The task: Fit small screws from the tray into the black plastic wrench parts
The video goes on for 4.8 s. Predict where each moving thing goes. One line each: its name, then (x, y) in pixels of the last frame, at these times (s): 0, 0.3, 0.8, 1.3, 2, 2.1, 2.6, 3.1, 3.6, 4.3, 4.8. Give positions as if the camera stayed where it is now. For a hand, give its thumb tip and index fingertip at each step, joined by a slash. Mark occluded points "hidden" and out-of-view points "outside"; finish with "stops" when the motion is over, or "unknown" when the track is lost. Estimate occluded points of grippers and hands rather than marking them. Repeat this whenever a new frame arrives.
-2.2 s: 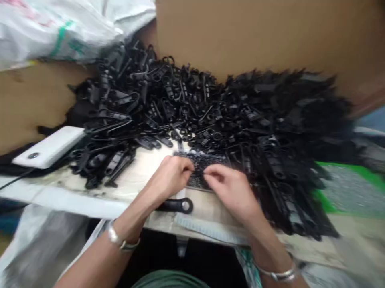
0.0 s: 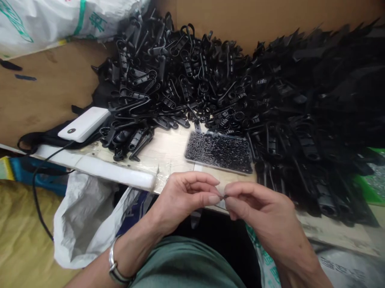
flat black plastic wrench with ring end: (184, 177) (184, 177) (184, 177) (184, 177) (184, 177) (184, 177) (199, 180) (197, 181) (207, 183) (211, 184) (211, 187)
small dark screw: (222, 197) (223, 196) (220, 196) (215, 187) (212, 191) (211, 191) (213, 186) (209, 184) (215, 186) hidden hidden
left hand: (223, 200)/(219, 185) (224, 200)/(220, 184) (224, 198)/(217, 188) (220, 190)/(215, 183) (212, 195)/(213, 184) (209, 196)/(212, 184) (190, 183)/(200, 179) (193, 185)/(201, 178) (202, 181)/(206, 183) (205, 182)/(211, 188) (203, 183)/(212, 188)
right hand: (224, 198)/(224, 194) (226, 202)/(228, 200) (228, 199)/(224, 199) (225, 193)/(217, 197) (220, 192)/(216, 195) (220, 192)/(218, 195) (218, 188)/(216, 191) (213, 185)/(212, 188) (221, 188)/(218, 192) (223, 187)/(220, 190) (224, 189)/(221, 190)

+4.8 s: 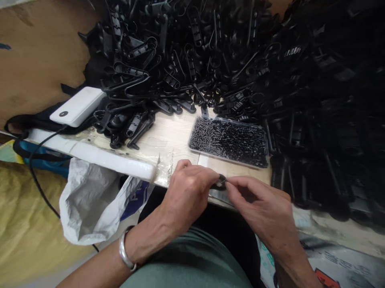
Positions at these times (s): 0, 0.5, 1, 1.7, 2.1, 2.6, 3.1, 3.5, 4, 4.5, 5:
flat black plastic wrench with ring end: (218, 182) (212, 183) (203, 178) (210, 174) (210, 174) (210, 174) (210, 174) (210, 174) (202, 178) stops
small dark screw: hidden (228, 185) (241, 178) (244, 195) (234, 196) (236, 195) (233, 192) (232, 188) (224, 185) hidden hidden
left hand: (208, 177)/(219, 183) (207, 189)/(218, 181) (200, 184)/(209, 173) (234, 193)/(237, 199) (228, 194)/(230, 200) (227, 193)/(229, 199) (229, 190)/(231, 196) (229, 188)/(234, 196) (193, 186)/(207, 176) (195, 185)/(203, 174) (195, 184)/(205, 179)
right hand: (232, 184)/(228, 186) (233, 189)/(231, 191) (246, 181)/(243, 182) (254, 199)/(253, 205) (242, 200)/(241, 207) (244, 201)/(242, 205) (238, 199)/(235, 197) (238, 194)/(234, 193) (230, 191)/(226, 193) (219, 184)/(218, 191) (217, 185)/(219, 194)

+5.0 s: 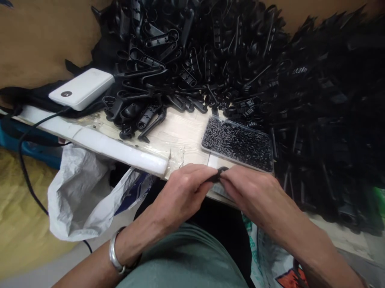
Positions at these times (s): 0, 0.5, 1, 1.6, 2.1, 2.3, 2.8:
flat black plastic wrench with ring end: (217, 175) (214, 172) (212, 172) (215, 172) (222, 173) (236, 178) (241, 174)
left hand: (211, 181)/(222, 177) (207, 184)/(220, 188) (208, 184)/(217, 190) (210, 185)/(212, 193) (205, 183)/(224, 184) (213, 191)/(240, 185) (221, 184)/(242, 171)
right hand: (230, 184)/(233, 192) (226, 176)/(231, 189) (243, 184)/(232, 189) (233, 179)/(229, 188) (249, 183)/(236, 179) (253, 180)/(234, 171) (246, 178)/(235, 162)

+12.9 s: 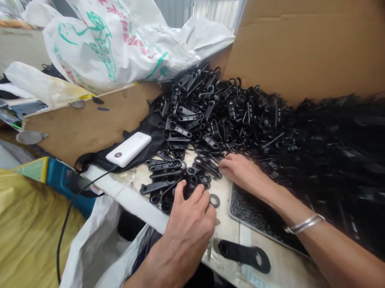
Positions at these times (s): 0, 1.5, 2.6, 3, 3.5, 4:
black plastic part with round socket: hidden (217, 162) (204, 167) (183, 176) (184, 177) (182, 182)
ribbed black plastic wrench part: hidden hidden hidden hidden (209, 150) (223, 148)
left hand: (221, 215)/(210, 215) (204, 209)/(210, 203) (189, 198)/(176, 164) (180, 197)/(184, 179) (175, 194)/(182, 188) (165, 203)/(170, 193)
right hand: (223, 168)/(221, 171) (228, 168)/(222, 166) (209, 174)/(209, 180) (211, 163)/(210, 169) (217, 156)/(217, 151) (235, 142)/(230, 142)

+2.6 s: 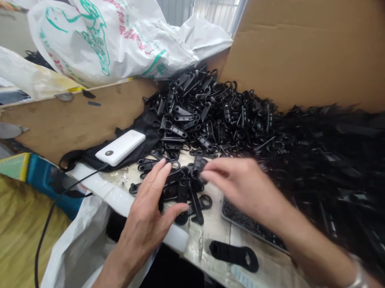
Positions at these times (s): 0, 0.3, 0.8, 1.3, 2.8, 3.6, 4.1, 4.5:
flat black plastic wrench with ring end: (233, 255) (233, 255) (233, 255) (233, 255) (245, 258) (251, 257) stops
black plastic part with round socket: (198, 168) (177, 177) (177, 178) (175, 183) (187, 193) stops
ribbed black plastic wrench part: hidden hidden (204, 151) (217, 150) hidden hidden hidden hidden
left hand: (182, 199)/(169, 165) (173, 198)/(177, 180) (168, 195)/(175, 189) (157, 204)/(162, 194) (237, 275)/(249, 276) (241, 214)/(243, 223) (265, 224)/(270, 240) (261, 218)/(264, 231)
right hand: (203, 175)/(203, 181) (205, 164)/(204, 170) (211, 157)/(211, 152) (229, 143)/(224, 144) (299, 281)/(280, 262) (272, 222)/(268, 232) (294, 231)/(286, 227) (295, 231)/(288, 227)

